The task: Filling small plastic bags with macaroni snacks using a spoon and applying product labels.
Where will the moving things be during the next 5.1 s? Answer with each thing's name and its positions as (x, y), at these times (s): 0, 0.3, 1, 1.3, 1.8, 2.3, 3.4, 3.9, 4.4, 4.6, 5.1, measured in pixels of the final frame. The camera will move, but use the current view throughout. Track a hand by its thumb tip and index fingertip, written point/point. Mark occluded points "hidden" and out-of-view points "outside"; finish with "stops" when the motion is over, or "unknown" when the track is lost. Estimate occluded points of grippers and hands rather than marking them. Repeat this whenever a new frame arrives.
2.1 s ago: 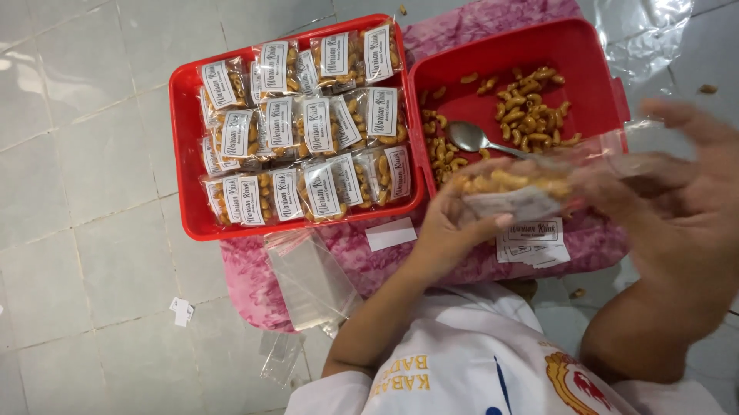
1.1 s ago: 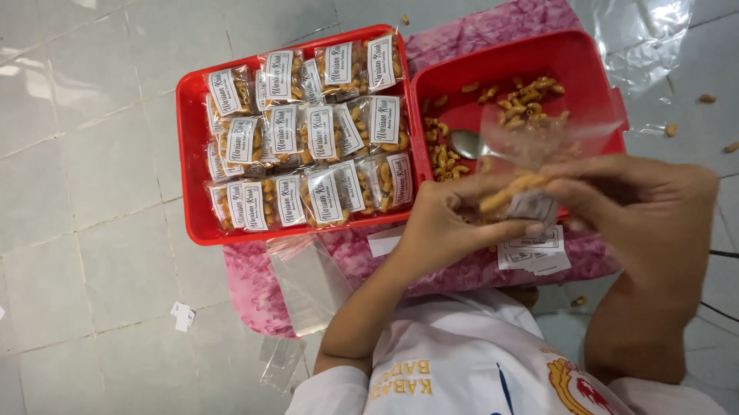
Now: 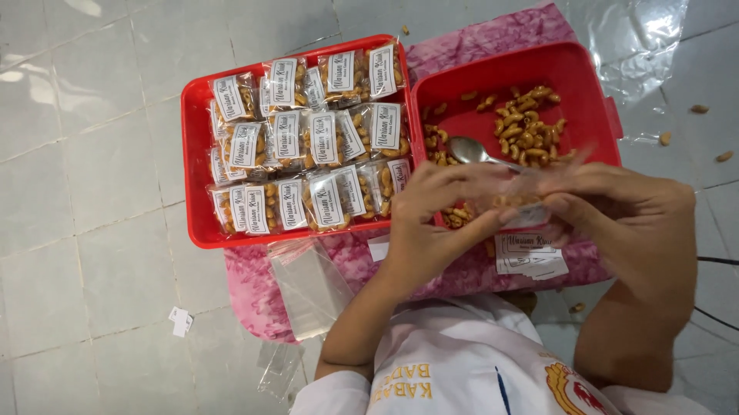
labeled clear bag of macaroni: (522, 198) (520, 203) (530, 214) (526, 210) (522, 203) (509, 212) (524, 227) (530, 208) (521, 209) (522, 205) (323, 174)
left hand: (507, 221)/(504, 190) (500, 232)/(507, 206) (498, 258)/(506, 240) (498, 247)/(494, 231) (499, 231)/(481, 238) (482, 220)/(465, 205) (484, 209)/(495, 195) (503, 230)/(496, 187) (502, 251)/(494, 204) (498, 252)/(493, 204) (331, 202)/(299, 175)
right hand: (550, 207)/(546, 183) (539, 232)/(547, 199) (543, 257)/(560, 245) (550, 240)/(565, 235) (558, 225)/(564, 232) (513, 232)/(524, 215) (532, 259)/(538, 208) (526, 254)/(562, 199) (541, 239)/(570, 196) (542, 234)/(558, 211) (620, 218)/(618, 216)

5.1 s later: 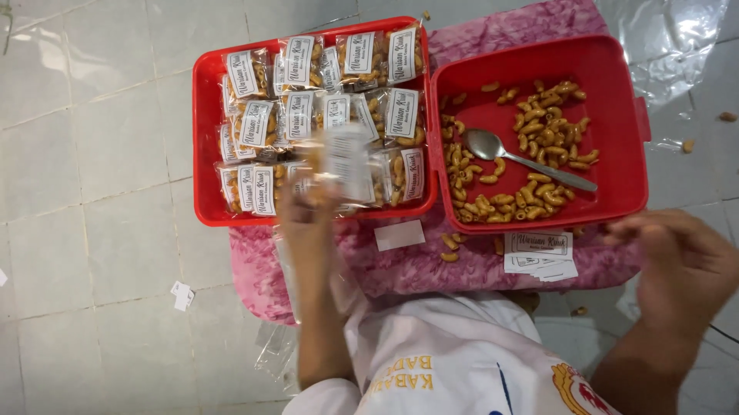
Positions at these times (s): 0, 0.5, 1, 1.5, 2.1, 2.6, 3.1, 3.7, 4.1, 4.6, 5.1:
labeled clear bag of macaroni: (335, 165) (256, 122) stops
unlabeled clear zip bag: hidden hidden hidden hidden (319, 277) (375, 248) (461, 239) (483, 223) (484, 235) (460, 287) (467, 287)
left hand: (342, 193)/(310, 164) (257, 131)/(234, 121) (262, 137)/(233, 111) (251, 150)/(243, 137) (243, 215)/(242, 205) (377, 264)/(353, 203) (445, 228)/(441, 212) (468, 229)/(467, 212) (480, 246)/(482, 217) (464, 308)/(498, 247) (461, 317)/(507, 248)
right hand: (639, 227)/(636, 224) (636, 234)/(634, 233) (574, 259)/(577, 251) (351, 304)/(349, 302) (352, 307)/(357, 307) (405, 228)/(402, 202) (501, 209)/(512, 168) (505, 238)/(520, 239) (490, 244)/(499, 228) (480, 323)/(468, 296) (497, 300)/(470, 280)

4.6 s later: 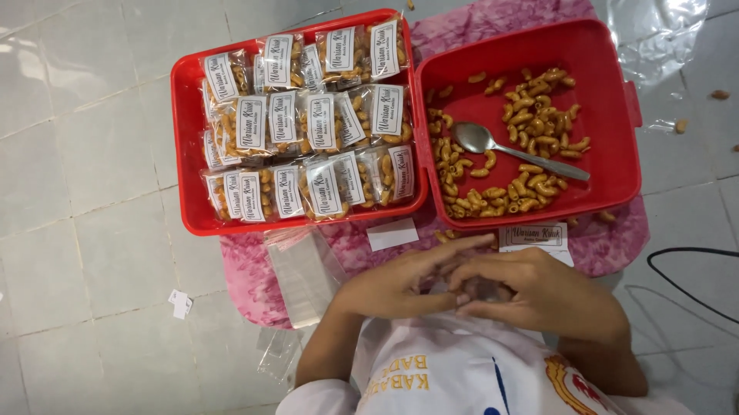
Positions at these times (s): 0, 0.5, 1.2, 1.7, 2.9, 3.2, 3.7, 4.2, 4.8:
unlabeled clear zip bag: (450, 282) (456, 283) (466, 270) (508, 184) (428, 180) (406, 186) (404, 192) (403, 197) (437, 178)
metal spoon: (512, 152) (512, 152) (512, 152) (512, 152) (508, 151) (510, 150) (532, 106) (495, 113) (597, 99)
left hand: (455, 304)/(486, 241) (451, 313)/(495, 242) (460, 308)/(510, 228) (462, 220)/(465, 132) (426, 157)/(419, 140) (405, 167)/(398, 145) (408, 172)/(399, 153) (410, 176)/(402, 156) (434, 168)/(423, 141)
right hand: (471, 318)/(458, 291) (487, 295)/(459, 276) (482, 305)/(462, 284) (509, 197)/(469, 183) (554, 180)/(579, 175) (573, 174)/(590, 170) (584, 82)/(588, 80) (524, 96)/(516, 87) (701, 80)/(677, 58)

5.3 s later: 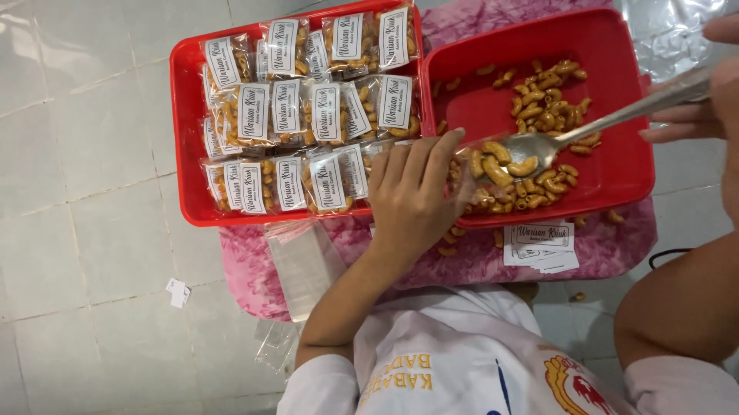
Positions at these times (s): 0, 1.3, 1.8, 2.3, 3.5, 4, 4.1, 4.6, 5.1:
unlabeled clear zip bag: (464, 175) (480, 172) (476, 171) (459, 155) (466, 171) (479, 185) (483, 188) (500, 173) (488, 129)
metal spoon: hidden (538, 188) (584, 180) (654, 87) (628, 117) (617, 119) (614, 120) (597, 122) (575, 127)
left hand: (459, 159)/(453, 129) (479, 217)/(529, 173) (469, 216)/(513, 138) (467, 201)/(490, 153) (462, 210)/(484, 136) (486, 220)/(505, 146) (494, 223)/(508, 146) (509, 204)/(511, 112) (502, 153)/(488, 72)

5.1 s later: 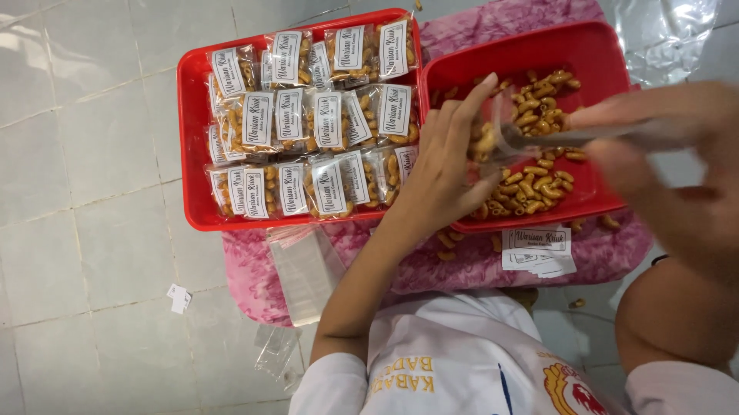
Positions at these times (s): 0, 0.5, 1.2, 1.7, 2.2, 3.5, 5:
unlabeled clear zip bag: (487, 138) (486, 156) (467, 146) (500, 161) (518, 156) (532, 173) (520, 184)
metal spoon: (572, 137) (549, 160) (616, 102) hidden hidden hidden hidden
left hand: (501, 162)/(487, 83) (482, 149)/(494, 139) (465, 122)/(487, 125) (500, 145)/(510, 130) (512, 194)/(515, 139) (514, 206)/(529, 185) (528, 231)/(551, 185)
right hand: (603, 156)/(609, 114) (594, 209)/(596, 199) (576, 129)/(610, 60) (525, 136)/(529, 108) (541, 108)/(544, 97) (555, 104)/(562, 103) (542, 135)/(541, 124)

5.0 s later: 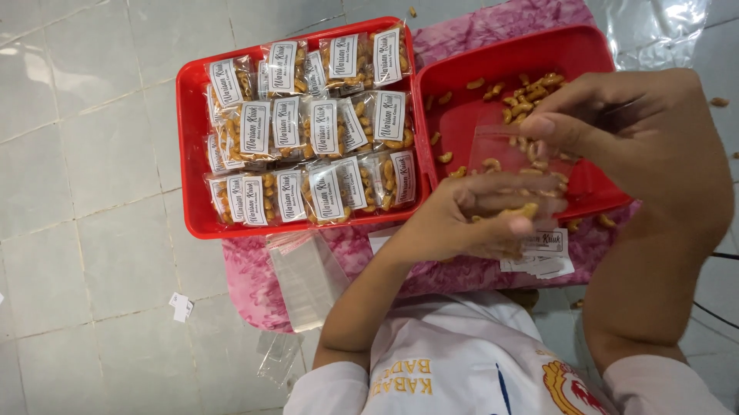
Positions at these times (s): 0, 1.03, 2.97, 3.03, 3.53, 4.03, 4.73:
unlabeled clear zip bag: (516, 182) (462, 175) (516, 164) (515, 167) (488, 170) (475, 170) (495, 157)
metal spoon: hidden (646, 101) (593, 120) (580, 120) (568, 157) (582, 135) (604, 100)
left hand: (524, 229)/(548, 182) (493, 211)/(501, 146) (508, 188)/(497, 117) (509, 188)/(497, 115) (503, 200)/(511, 121) (483, 166)/(537, 145) (504, 202)/(504, 165)
right hand: (537, 132)/(535, 121) (698, 109)/(656, 85) (669, 60)/(631, 78) (627, 46)/(601, 78) (674, 254)/(628, 220) unknown

